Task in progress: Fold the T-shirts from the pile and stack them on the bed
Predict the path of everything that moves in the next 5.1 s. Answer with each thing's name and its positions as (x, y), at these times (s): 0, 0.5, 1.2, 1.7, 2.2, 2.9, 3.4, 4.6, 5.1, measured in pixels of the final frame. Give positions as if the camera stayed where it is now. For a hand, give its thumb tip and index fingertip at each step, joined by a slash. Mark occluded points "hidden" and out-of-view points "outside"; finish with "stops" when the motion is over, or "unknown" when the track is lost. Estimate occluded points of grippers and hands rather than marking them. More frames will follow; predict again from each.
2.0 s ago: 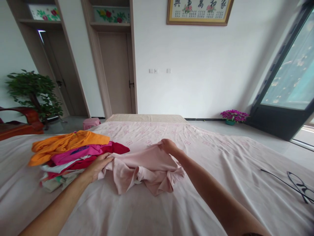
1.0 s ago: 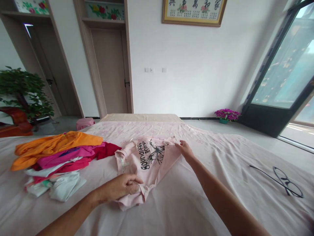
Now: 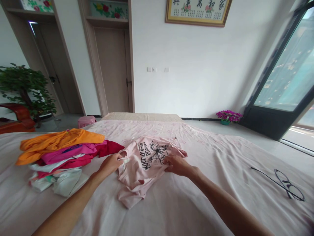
light pink printed T-shirt: (146, 164) (163, 162) (169, 162) (185, 157) (168, 164) (149, 141) (145, 154) (147, 159) (147, 159)
left hand: (125, 160)/(122, 162) (161, 189)/(165, 181) (132, 157)/(135, 150) (163, 156)/(163, 157) (124, 157)/(123, 157) (105, 146)/(108, 144) (100, 176)/(108, 174) (122, 164)/(121, 155) (122, 163)/(121, 155)
right hand: (167, 171)/(165, 164) (174, 133)/(172, 127) (174, 161)/(176, 161) (201, 140)/(201, 134) (195, 135)/(196, 138) (188, 140)/(186, 137) (182, 162)/(185, 152) (172, 162)/(165, 156) (164, 166)/(162, 166)

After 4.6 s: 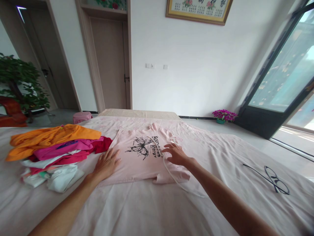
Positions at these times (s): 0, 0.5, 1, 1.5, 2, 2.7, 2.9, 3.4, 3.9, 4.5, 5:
light pink printed T-shirt: (144, 155) (144, 155) (142, 160) (144, 155) (144, 155) (146, 155) (146, 155) (145, 156) (146, 156) (145, 160) (144, 147)
left hand: (119, 160)/(119, 151) (119, 159)/(118, 151) (119, 159)/(119, 151) (119, 159)/(119, 151) (118, 159)/(118, 151) (118, 160)/(119, 151) (118, 160)/(118, 151) (119, 160)/(119, 152) (114, 172)/(117, 164) (95, 180)/(98, 179) (111, 140)/(110, 140)
right hand: (169, 158)/(162, 152) (161, 162)/(159, 162) (136, 147)/(135, 148) (174, 152)/(174, 148) (180, 176)/(176, 161) (191, 167)/(188, 167) (190, 150)/(189, 147) (182, 147)/(185, 149) (199, 184)/(181, 173) (183, 184)/(178, 185) (171, 135)/(170, 140)

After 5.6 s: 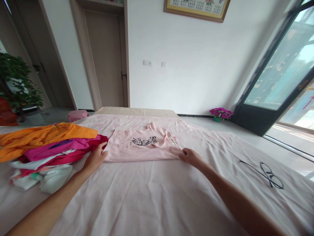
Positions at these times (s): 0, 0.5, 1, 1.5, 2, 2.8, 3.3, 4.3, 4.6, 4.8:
light pink printed T-shirt: (143, 146) (146, 154) (144, 154) (144, 154) (144, 154) (144, 154) (146, 153) (146, 155) stops
left hand: (107, 151)/(105, 143) (107, 164)/(112, 158) (122, 166)/(127, 160) (120, 168)/(119, 158) (135, 161)/(136, 152) (126, 156)/(124, 150) (126, 156)/(125, 147) (126, 156)/(125, 147) (125, 155)/(125, 148) (123, 154)/(125, 148)
right hand: (181, 155)/(184, 156) (185, 153)/(185, 155) (163, 151)/(160, 141) (165, 151)/(165, 144) (160, 155)/(158, 147) (161, 150)/(160, 142) (169, 135)/(167, 132) (167, 144)/(162, 144) (166, 158)/(155, 150) (163, 155)/(157, 156)

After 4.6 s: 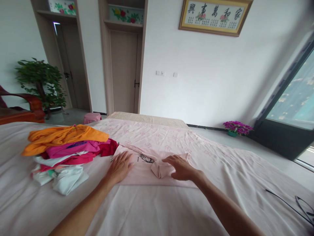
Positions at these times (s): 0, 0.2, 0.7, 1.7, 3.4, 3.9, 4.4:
left hand: (132, 163)/(133, 155) (130, 162)/(133, 156) (125, 150)/(128, 147) (123, 151)/(126, 150) unknown
right hand: (174, 173)/(163, 162) (171, 169)/(165, 169) (182, 163)/(179, 163) (182, 166)/(184, 164) (187, 154)/(188, 154) (187, 156)/(183, 149) (192, 173)/(187, 166)

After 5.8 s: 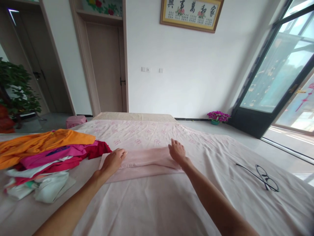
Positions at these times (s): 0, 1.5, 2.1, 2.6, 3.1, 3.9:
left hand: (126, 153)/(127, 155) (121, 171)/(129, 166) (105, 168)/(111, 169) (104, 166)/(112, 165) (123, 173)/(126, 162) (123, 173)/(128, 160)
right hand: (169, 146)/(171, 140) (153, 164)/(150, 160) (152, 164)/(151, 164) (171, 155)/(169, 155) (189, 170)/(184, 162) (182, 156)/(179, 154)

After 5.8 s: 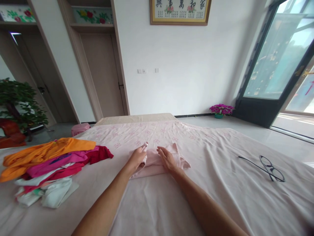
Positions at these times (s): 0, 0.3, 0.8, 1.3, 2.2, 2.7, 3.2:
light pink printed T-shirt: hidden (158, 161) (156, 162) (155, 162) (136, 168) (136, 168) (128, 168)
right hand: (159, 150)/(156, 148) (163, 147)/(160, 146) (153, 158)/(152, 149) (157, 155)/(156, 149) (152, 154)/(152, 145) (154, 159)/(153, 152) (133, 172)/(133, 157)

